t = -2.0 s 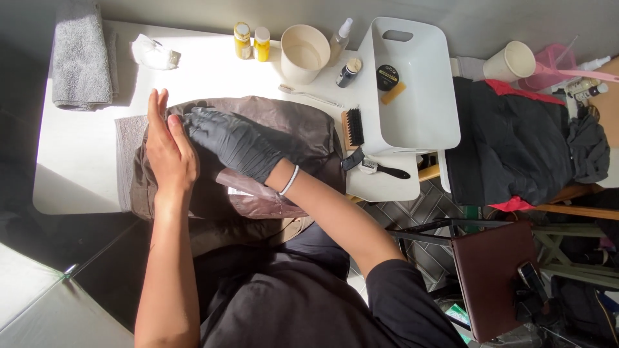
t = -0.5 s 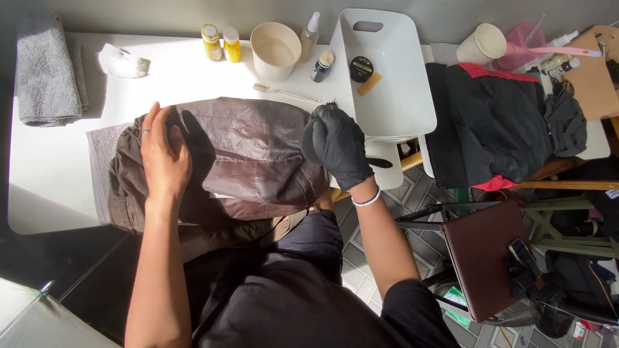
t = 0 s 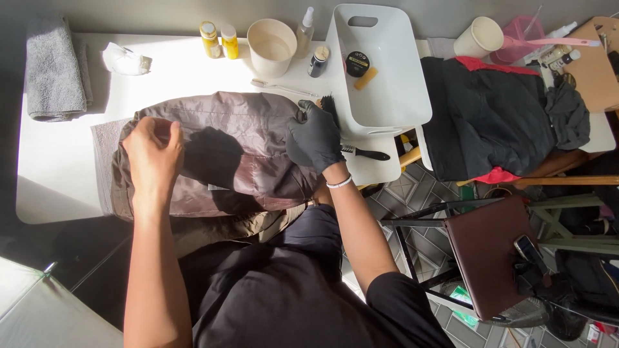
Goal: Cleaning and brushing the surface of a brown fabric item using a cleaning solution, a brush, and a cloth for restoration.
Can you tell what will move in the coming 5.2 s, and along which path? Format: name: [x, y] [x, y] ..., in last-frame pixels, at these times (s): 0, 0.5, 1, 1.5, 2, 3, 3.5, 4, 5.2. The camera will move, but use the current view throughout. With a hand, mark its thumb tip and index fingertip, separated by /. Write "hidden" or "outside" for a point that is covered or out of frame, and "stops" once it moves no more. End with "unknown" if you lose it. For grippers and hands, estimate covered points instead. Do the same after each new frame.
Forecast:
brown fabric bag: [227, 155] [198, 170] [252, 216] [218, 228] [215, 216] [214, 185] [230, 175] [227, 168] [222, 178]
round gray sponge pad: [296, 149] [306, 231] [354, 199] [415, 160] [460, 204] [379, 143] [320, 142] [282, 142] [163, 76]
left hand: [186, 127]/[181, 130] [271, 158]/[265, 166] [351, 297]/[321, 290] [98, 257]/[82, 195] [83, 236]/[43, 164] [90, 101]/[73, 125] [140, 86]/[105, 69] [183, 126]/[139, 91] [199, 138]/[168, 111]
right hand: [290, 121]/[299, 104] [273, 203]/[268, 182] [223, 146]/[199, 134] [371, 128]/[359, 115] [425, 189]/[414, 144] [355, 89]/[338, 81] [278, 78]/[275, 61] [262, 101]/[262, 86] [147, 59]/[148, 41]

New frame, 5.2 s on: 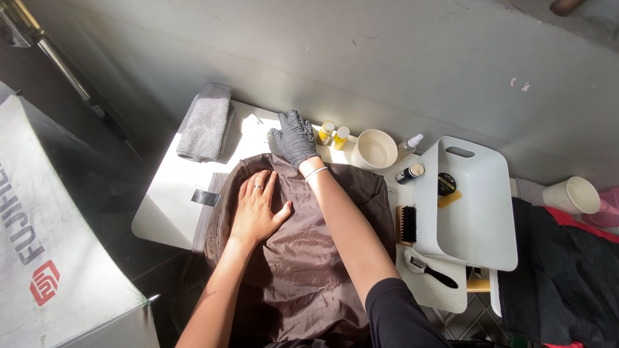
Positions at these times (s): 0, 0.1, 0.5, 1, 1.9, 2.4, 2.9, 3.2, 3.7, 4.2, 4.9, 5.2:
clear-handled toothbrush: hidden hidden hidden hidden [378, 201] [378, 194] [378, 203] [377, 192] [385, 180] [396, 161] [388, 160] [371, 191]
left hand: [291, 206]/[274, 175] [291, 207]/[275, 175] [291, 208]/[275, 176] [275, 198]/[265, 172] [347, 226]/[342, 198] [357, 223]/[358, 198] [359, 230]/[352, 188] [247, 188]/[240, 180] [233, 164]/[231, 169] [262, 178]/[233, 159] [250, 186]/[235, 177] [249, 187]/[228, 172]
right hand: [272, 129]/[278, 116] [273, 139]/[276, 124] [395, 188]/[393, 180] [384, 190]/[382, 191] [366, 207]/[375, 191] [373, 213]/[375, 208] [365, 218]/[376, 212] [366, 206]/[373, 205] [382, 192]/[381, 200] [401, 173]/[398, 162] [397, 168]/[390, 166] [377, 194]/[371, 186]

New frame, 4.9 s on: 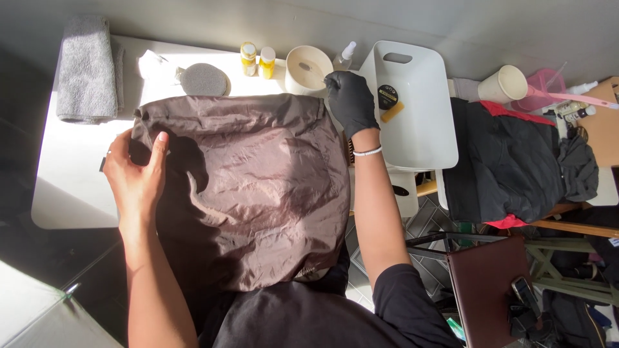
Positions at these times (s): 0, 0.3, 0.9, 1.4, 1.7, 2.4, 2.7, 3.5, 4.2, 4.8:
clear-handled toothbrush: [322, 76] [307, 113] [259, 158] [263, 170] [269, 174] [279, 183] [261, 181] [250, 164] [252, 169] [238, 175]
left hand: [162, 136]/[142, 128] [162, 137]/[128, 124] [245, 197]/[211, 138] [248, 198]/[212, 138] [248, 198]/[213, 138] [247, 197]/[214, 139] [208, 162]/[190, 142] [144, 156]/[133, 148] [2, 230]/outside [139, 179]/[133, 169]
right hand: [334, 84]/[327, 84] [314, 115]/[307, 108] [273, 174]/[264, 167] [279, 183]/[272, 178] [283, 183]/[276, 175] [294, 189]/[286, 180] [279, 182]/[272, 174] [268, 178]/[255, 171] [272, 177]/[258, 168] [265, 178]/[247, 172]

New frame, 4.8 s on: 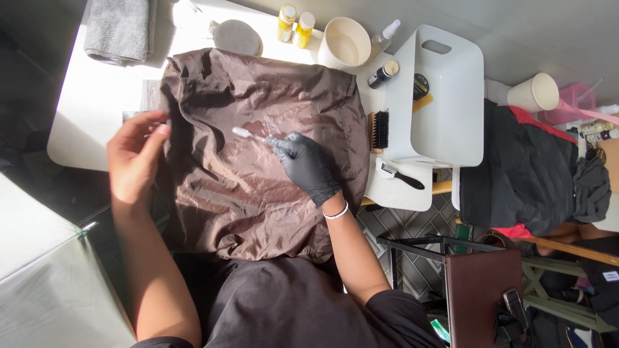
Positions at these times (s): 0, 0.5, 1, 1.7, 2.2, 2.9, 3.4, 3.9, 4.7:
clear-handled toothbrush: [261, 139] [270, 126] [268, 133] [243, 121] [239, 113] [311, 99] [360, 45] [263, 137] [276, 145]
left hand: [163, 125]/[158, 114] [177, 118]/[165, 113] [180, 119]/[169, 116] [193, 104]/[164, 106] [186, 101]/[165, 108] [194, 123]/[179, 116] [190, 121]/[183, 124] [188, 120]/[182, 125] [217, 148]/[189, 127]
right hand: [288, 146]/[271, 137] [281, 146]/[274, 136] [283, 144]/[275, 135] [262, 135]/[251, 126] [251, 135]/[238, 125] [318, 116]/[315, 110] [371, 52]/[368, 64] [287, 151]/[275, 142] [290, 165]/[281, 158]

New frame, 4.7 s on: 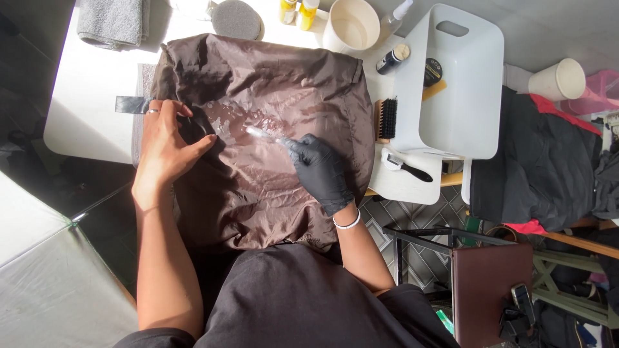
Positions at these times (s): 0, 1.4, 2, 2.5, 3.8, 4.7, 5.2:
brown fabric bag: [263, 143] [265, 142] [261, 143] [265, 144] [266, 123] [263, 158] [270, 158]
clear-handled toothbrush: [276, 139] [301, 152] [276, 129] [237, 126] [277, 111] [299, 120] [364, 49]
left hand: [214, 142]/[186, 120] [215, 148]/[186, 92] [196, 126]/[182, 93] [187, 133]/[182, 93] [191, 101]/[186, 95] [197, 104]/[191, 96] [196, 104]/[191, 91]
right hand: [290, 160]/[280, 153] [319, 160]/[310, 152] [287, 153]/[279, 147] [253, 144]/[245, 137] [292, 121]/[301, 131] [303, 133]/[314, 149] [367, 66]/[362, 61]

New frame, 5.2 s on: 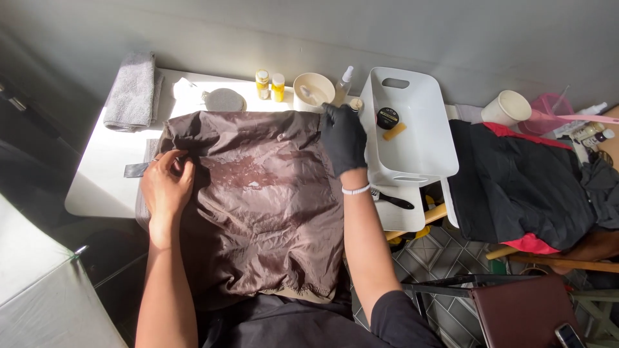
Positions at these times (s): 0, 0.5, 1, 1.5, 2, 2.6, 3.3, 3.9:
clear-handled toothbrush: [318, 102] [324, 92] [266, 160] [263, 148] [240, 157] [230, 144] [262, 148] [275, 156]
left hand: [190, 162]/[186, 154] [188, 161]/[186, 153] [183, 161]/[184, 151] [182, 161]/[185, 150] [181, 161]/[185, 145] stops
right hand: [324, 114]/[319, 112] [331, 95]/[328, 96] [281, 165]/[272, 159] [271, 158]/[269, 157] [251, 157]/[246, 153] [236, 157]/[227, 151] [273, 158]/[265, 152] [287, 164]/[283, 156]

